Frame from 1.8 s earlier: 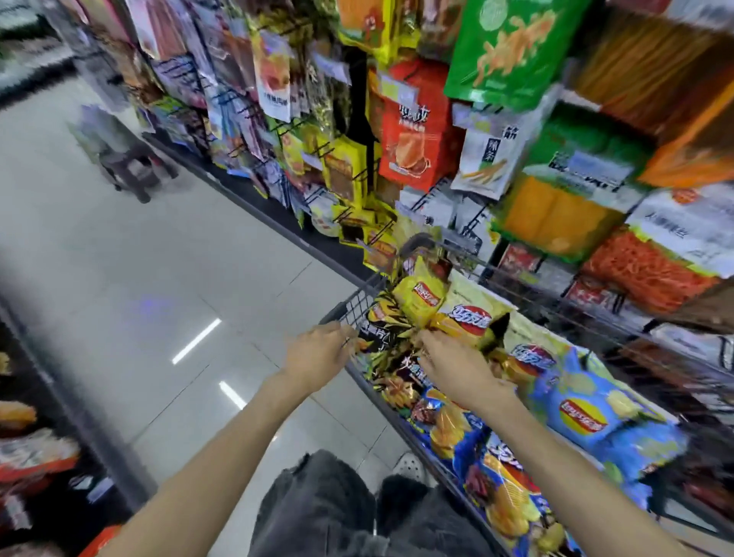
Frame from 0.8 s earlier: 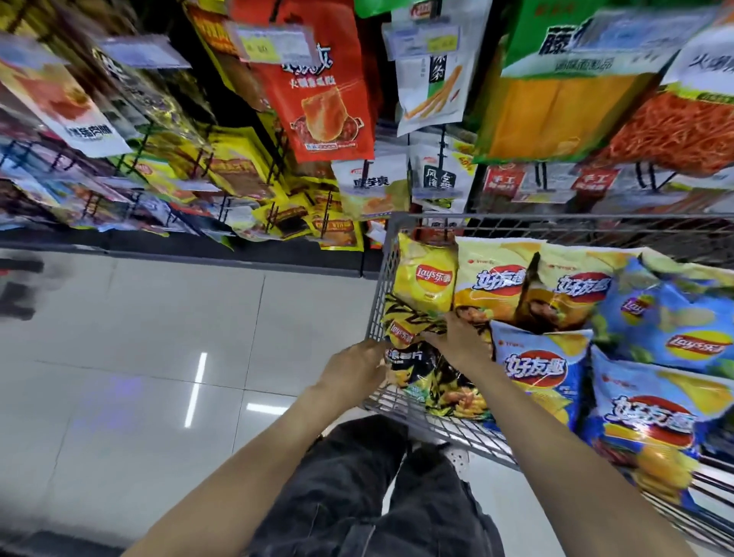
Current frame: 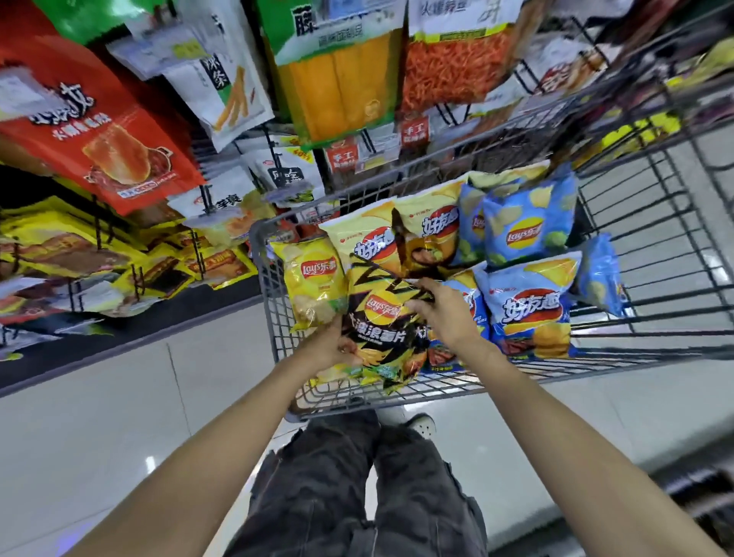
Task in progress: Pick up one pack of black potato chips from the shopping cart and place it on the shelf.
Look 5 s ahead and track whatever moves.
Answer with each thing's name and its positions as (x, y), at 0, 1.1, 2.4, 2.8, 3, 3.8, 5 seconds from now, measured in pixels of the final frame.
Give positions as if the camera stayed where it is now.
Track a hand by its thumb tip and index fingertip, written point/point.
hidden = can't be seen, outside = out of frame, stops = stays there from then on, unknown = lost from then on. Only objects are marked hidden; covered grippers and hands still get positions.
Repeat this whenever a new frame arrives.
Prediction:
black Lay's chip bag: (383, 323) outside outside outside outside outside outside
left hand: (358, 366)/(345, 311) outside outside outside outside outside outside
right hand: (406, 302)/(414, 284) outside outside outside outside outside outside

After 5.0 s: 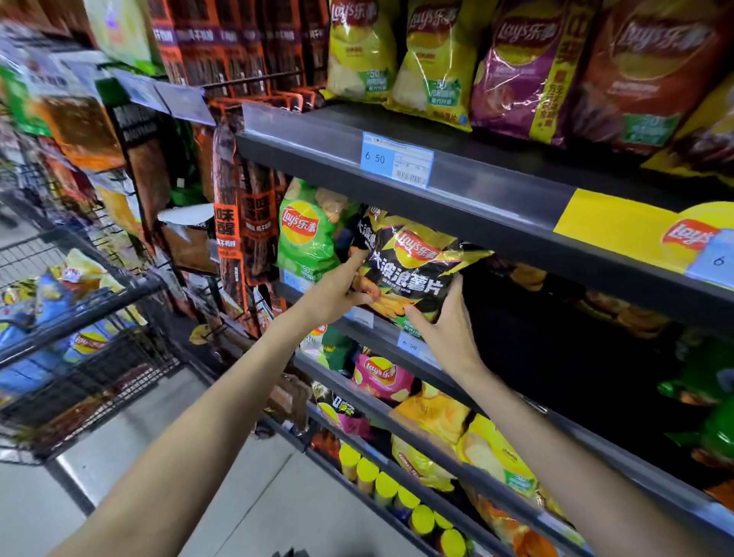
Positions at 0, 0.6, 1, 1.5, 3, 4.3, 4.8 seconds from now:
black Lay's chip bag: (409, 270) (375, 259) (398, 262) (393, 260) hidden hidden hidden
left hand: (369, 300)/(369, 252) (351, 287)/(344, 252) (367, 281)/(365, 251) (361, 275)/(357, 240) outside outside outside
right hand: (407, 307)/(439, 269) (379, 292)/(406, 250) (401, 290)/(420, 268) (394, 284)/(414, 266) outside outside outside

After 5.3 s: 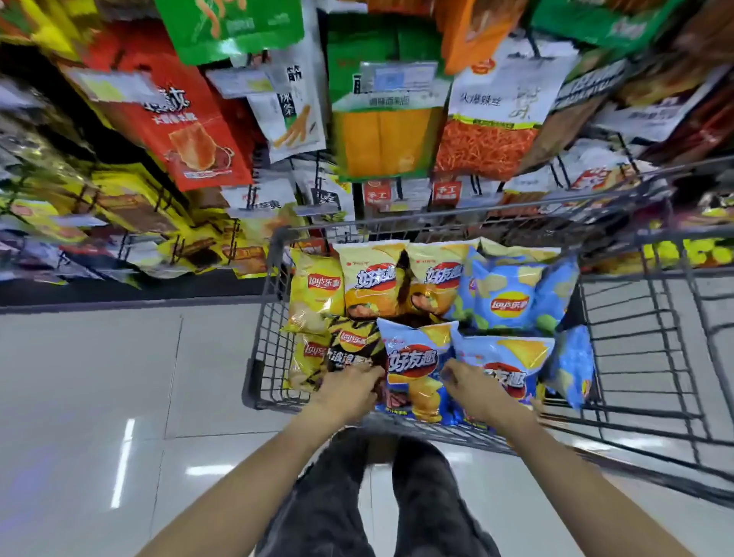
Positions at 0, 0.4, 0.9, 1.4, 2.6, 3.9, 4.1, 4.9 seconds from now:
black Lay's chip bag: (353, 353) (353, 353) (352, 354) (353, 354) outside outside outside outside
left hand: (372, 391)/(380, 369) (375, 391)/(373, 377) (323, 384)/(311, 373) (337, 387)/(328, 361) (720, 486)/(673, 367) outside outside outside
right hand: (445, 380)/(446, 378) (435, 387)/(440, 377) (364, 384)/(373, 368) (351, 374)/(374, 353) outside outside outside outside

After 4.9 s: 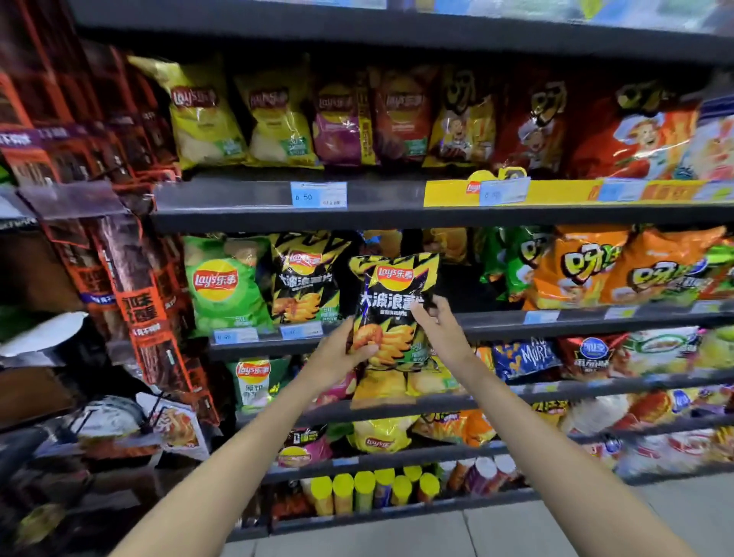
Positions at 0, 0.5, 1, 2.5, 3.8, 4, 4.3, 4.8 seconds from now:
black Lay's chip bag: (391, 310) (391, 270) (376, 275) (374, 266) (348, 251) stops
left hand: (385, 339)/(357, 309) (372, 291)/(357, 264) (332, 297)/(330, 266) (307, 277)/(316, 249) (309, 272)/(313, 243) (308, 272)/(312, 243) (310, 269)/(313, 240) (315, 275)/(315, 245)
right hand: (411, 302)/(429, 291) (390, 274)/(420, 254) (377, 283)/(403, 262) (371, 274)/(394, 259) (347, 258)/(372, 236) (341, 261)/(364, 237) (342, 260)/(364, 236) (363, 272)/(370, 268)

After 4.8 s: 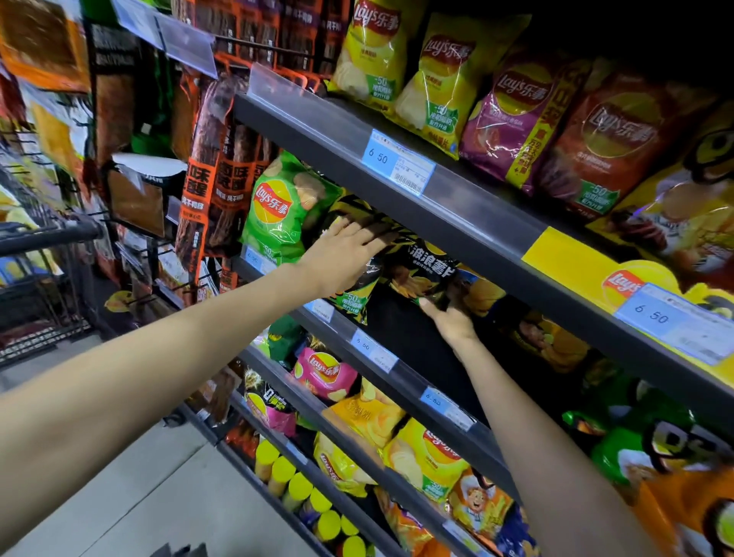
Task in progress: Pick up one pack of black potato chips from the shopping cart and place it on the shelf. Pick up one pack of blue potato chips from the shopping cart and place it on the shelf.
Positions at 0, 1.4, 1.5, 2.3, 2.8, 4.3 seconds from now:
left hand: (361, 262)/(385, 232) outside unknown
right hand: (423, 299)/(439, 301) outside outside outside outside outside

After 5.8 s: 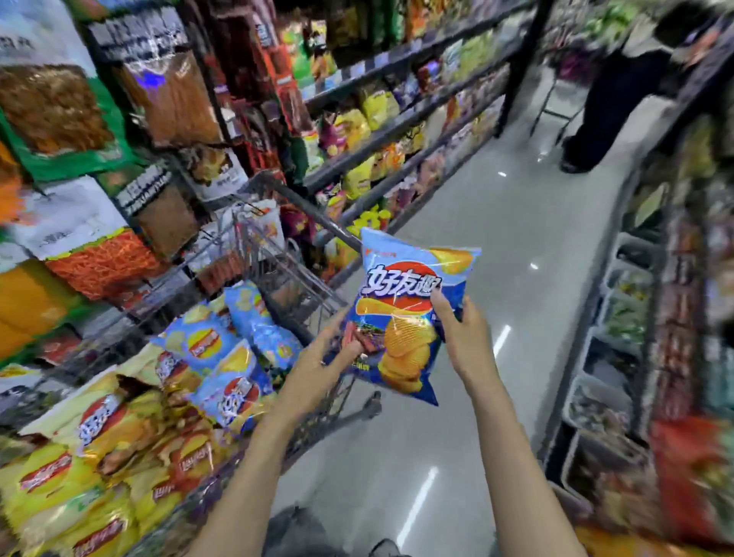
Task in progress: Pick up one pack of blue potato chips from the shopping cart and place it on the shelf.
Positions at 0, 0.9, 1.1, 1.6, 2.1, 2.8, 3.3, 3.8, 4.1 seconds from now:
blue Orion chip bag: (401, 312) (581, 172) (555, 152) (497, 96) (425, 39) (371, 27) (347, 41) (339, 38) (337, 38)
left hand: (369, 342)/(366, 306) (556, 169)/(554, 160) (536, 151)/(533, 145) (488, 97)/(478, 92) (429, 45)/(415, 37) (372, 18)/(360, 29) (349, 43)/(333, 44) (345, 37)/(334, 40) (348, 41)/(335, 30)
right hand: (445, 290)/(444, 294) (611, 172)/(629, 172) (580, 154)/(596, 148) (512, 85)/(518, 79) (440, 27)/(438, 21) (378, 15)/(377, 20) (358, 32)/(357, 29) (350, 27)/(348, 23) (348, 29)/(346, 19)

